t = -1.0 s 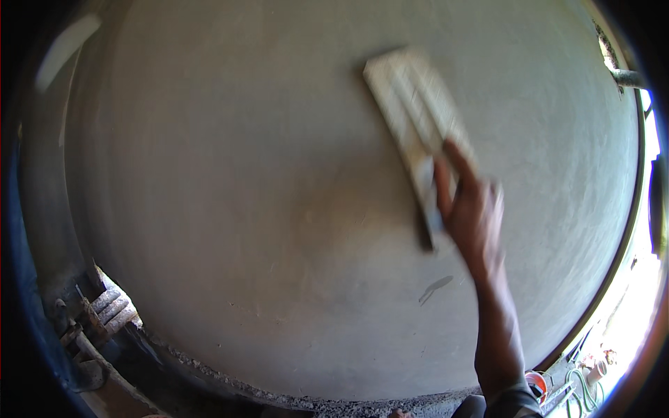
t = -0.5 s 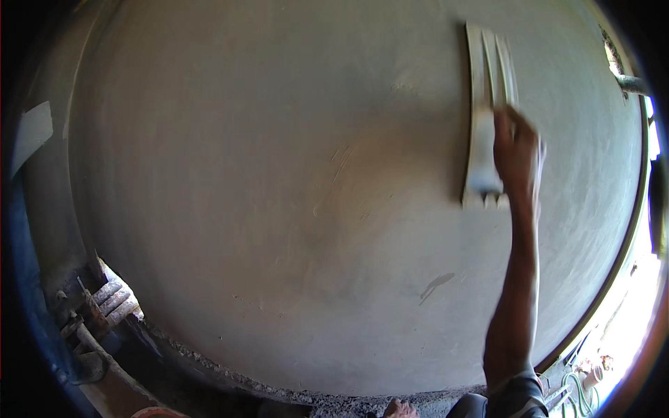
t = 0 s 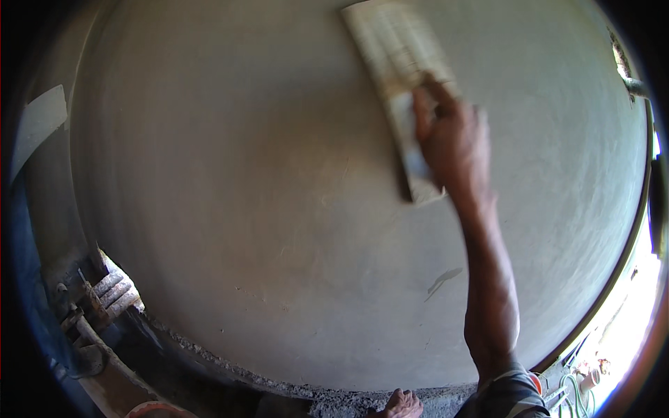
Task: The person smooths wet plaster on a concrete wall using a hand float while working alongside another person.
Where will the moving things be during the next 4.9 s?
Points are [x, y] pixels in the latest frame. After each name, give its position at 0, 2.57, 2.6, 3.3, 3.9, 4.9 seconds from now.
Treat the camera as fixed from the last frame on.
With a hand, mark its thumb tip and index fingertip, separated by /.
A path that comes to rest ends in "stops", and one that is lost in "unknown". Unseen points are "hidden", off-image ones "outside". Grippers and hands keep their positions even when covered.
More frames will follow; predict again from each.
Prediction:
white ribbed plastering float: [410, 92] [396, 176] [393, 187] [460, 152] [330, 254] [369, 403]
left hand: [405, 407]/[412, 400] outside outside outside outside outside
right hand: [417, 102]/[431, 84] [390, 272]/[410, 237] [390, 269]/[411, 232] [452, 185]/[471, 163] [338, 303]/[349, 269] [390, 407]/[389, 398]

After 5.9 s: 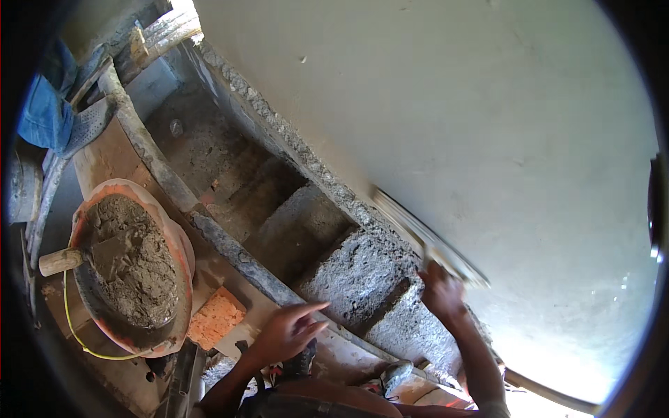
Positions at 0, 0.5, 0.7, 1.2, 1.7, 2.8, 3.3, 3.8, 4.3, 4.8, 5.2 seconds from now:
white ribbed plastering float: [429, 238] [477, 232] [442, 209] [441, 222] [449, 197] [418, 176] [415, 203] [444, 227] [487, 233] [502, 168] [510, 172]
left hand: [321, 328]/[323, 307] [322, 321]/[325, 297] [348, 311]/[351, 284] [332, 315]/[333, 290] [292, 319]/[291, 295] [332, 293]/[335, 267] [301, 297]/[302, 272] [286, 305]/[287, 283] [280, 309]/[278, 286] [299, 299]/[298, 281] [304, 294]/[303, 275]
right hand: [423, 281]/[424, 270] [476, 282]/[478, 277] [440, 263]/[443, 255] [438, 259]/[440, 255] [434, 247]/[443, 242] [402, 224]/[412, 215] [414, 255]/[414, 245] [433, 264]/[444, 254] [481, 286]/[486, 272] [463, 234]/[500, 221] [452, 227]/[476, 216]

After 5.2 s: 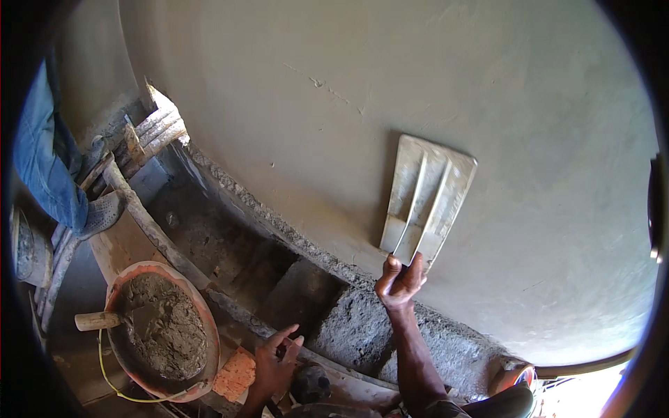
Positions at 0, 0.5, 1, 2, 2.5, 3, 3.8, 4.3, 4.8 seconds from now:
white ribbed plastering float: [426, 205] [457, 175] [500, 151] [417, 184] [439, 198] [465, 176] [572, 107] [592, 162] [480, 86]
left hand: [300, 340]/[297, 327] [302, 356]/[297, 344] [298, 354]/[293, 342] [293, 354]/[288, 343] [295, 353]/[290, 341] [297, 353]/[294, 340] [294, 350]/[287, 337] [296, 351]/[291, 337] [328, 347]/[323, 329]
right hand: [393, 261]/[410, 247] [429, 249]/[456, 227] [472, 231]/[470, 214] [392, 243]/[398, 234] [411, 258]/[433, 242] [433, 252]/[458, 229] [576, 144]/[560, 140] [597, 205]/[569, 201] [447, 169]/[449, 174]

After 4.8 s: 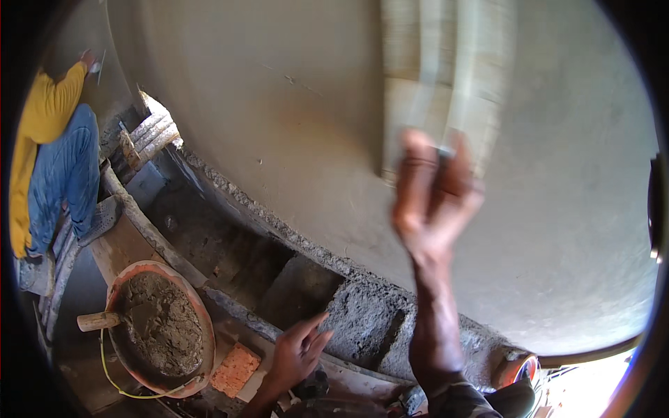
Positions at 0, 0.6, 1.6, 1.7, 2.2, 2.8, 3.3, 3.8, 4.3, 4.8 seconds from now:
white ribbed plastering float: [444, 73] [412, 176] [463, 99] [361, 142] [363, 165] [317, 253] outside outside outside [512, 37]
left hand: [319, 338]/[315, 320] [289, 333]/[283, 317] [268, 330]/[260, 311] [283, 315]/[276, 294] [281, 307]/[277, 287] [322, 273]/[323, 278] outside outside outside [488, 49]/[477, 27]
right hand: [416, 154]/[420, 159] [418, 229]/[422, 228] [413, 213]/[415, 203] [361, 223]/[369, 202] [357, 223]/[371, 213] [337, 320]/[335, 285] [507, 376]/[511, 363] [504, 352]/[507, 340] [499, 325]/[496, 321] [487, 314]/[482, 305]

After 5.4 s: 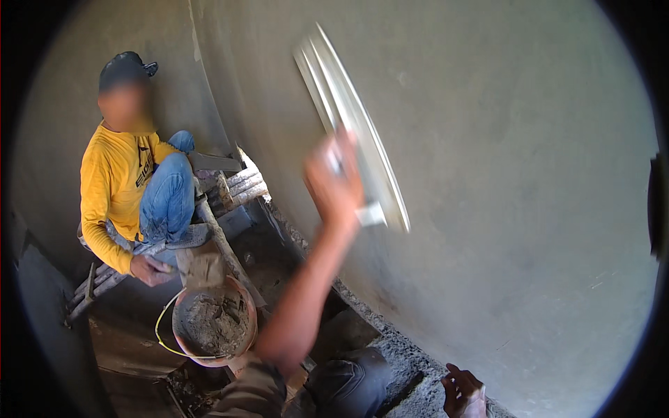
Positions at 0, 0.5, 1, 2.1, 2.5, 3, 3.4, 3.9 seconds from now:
white ribbed plastering float: [353, 127] [408, 231] [389, 71] [454, 206] [410, 236] [314, 42] outside [258, 15]
left hand: [351, 130]/[353, 135] [413, 253]/[412, 247] [384, 66]/[380, 85] [422, 228]/[417, 205] [407, 263]/[408, 252] [305, 51]/[301, 53] outside [251, 10]/[255, 23]
right hand: [452, 378]/[450, 366] [449, 381]/[449, 370] [445, 384]/[446, 369] [441, 386]/[447, 369] [441, 395]/[454, 373] [438, 385]/[446, 362] [436, 378]/[443, 355] [431, 375]/[437, 351]

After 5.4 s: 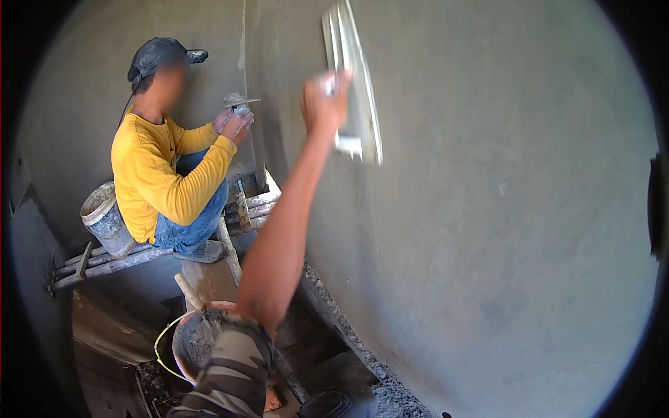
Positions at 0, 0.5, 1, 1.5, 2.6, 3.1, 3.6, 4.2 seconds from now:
white ribbed plastering float: [353, 82] [349, 103] [372, 131] [360, 141] [395, 294] [409, 293] [423, 298] [421, 312]
left hand: [352, 74]/[342, 91] [346, 103]/[336, 124] [369, 128]/[362, 136] [357, 134]/[353, 146] [394, 306]/[393, 303] [410, 309]/[409, 314] [420, 322]/[421, 315] [415, 333]/[415, 322]
right hand: outside/[448, 410] outside/[438, 413] outside/[438, 411] outside/[443, 412] outside/[432, 417] stops

